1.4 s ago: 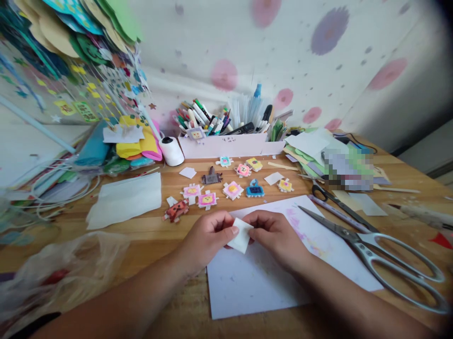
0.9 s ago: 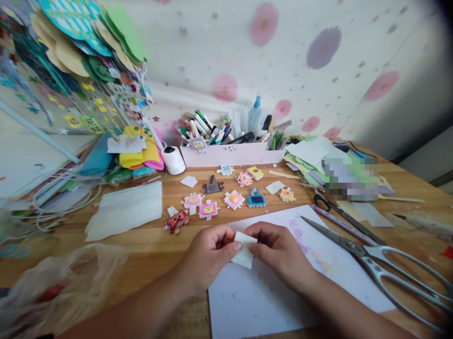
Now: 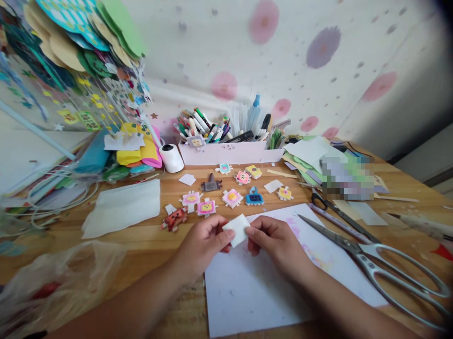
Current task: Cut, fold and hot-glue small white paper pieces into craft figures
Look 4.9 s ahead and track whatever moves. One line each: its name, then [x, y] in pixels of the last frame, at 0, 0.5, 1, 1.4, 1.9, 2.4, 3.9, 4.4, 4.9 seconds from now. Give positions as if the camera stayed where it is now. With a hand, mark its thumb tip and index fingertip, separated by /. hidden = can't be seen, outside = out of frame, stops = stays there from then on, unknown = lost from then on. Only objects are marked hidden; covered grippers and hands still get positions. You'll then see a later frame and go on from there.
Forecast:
small white paper piece: [237, 230] [240, 229] [243, 237] [242, 238] [243, 245] [245, 247] [242, 240] [244, 243] [247, 253]
left hand: [236, 229]/[233, 232] [239, 234]/[235, 243] [241, 248]/[248, 222] [241, 246]/[243, 219] [243, 251]/[250, 232] [247, 256]/[251, 234] [244, 251]/[249, 226] [247, 255]/[251, 232] [252, 269]/[255, 242]
right hand: [244, 226]/[250, 238] [248, 232]/[245, 230] [252, 236]/[251, 238] [250, 235]/[247, 235] [252, 239]/[246, 237] [250, 240]/[249, 239] [251, 240]/[246, 232] [250, 240]/[250, 236] [251, 242]/[253, 243]

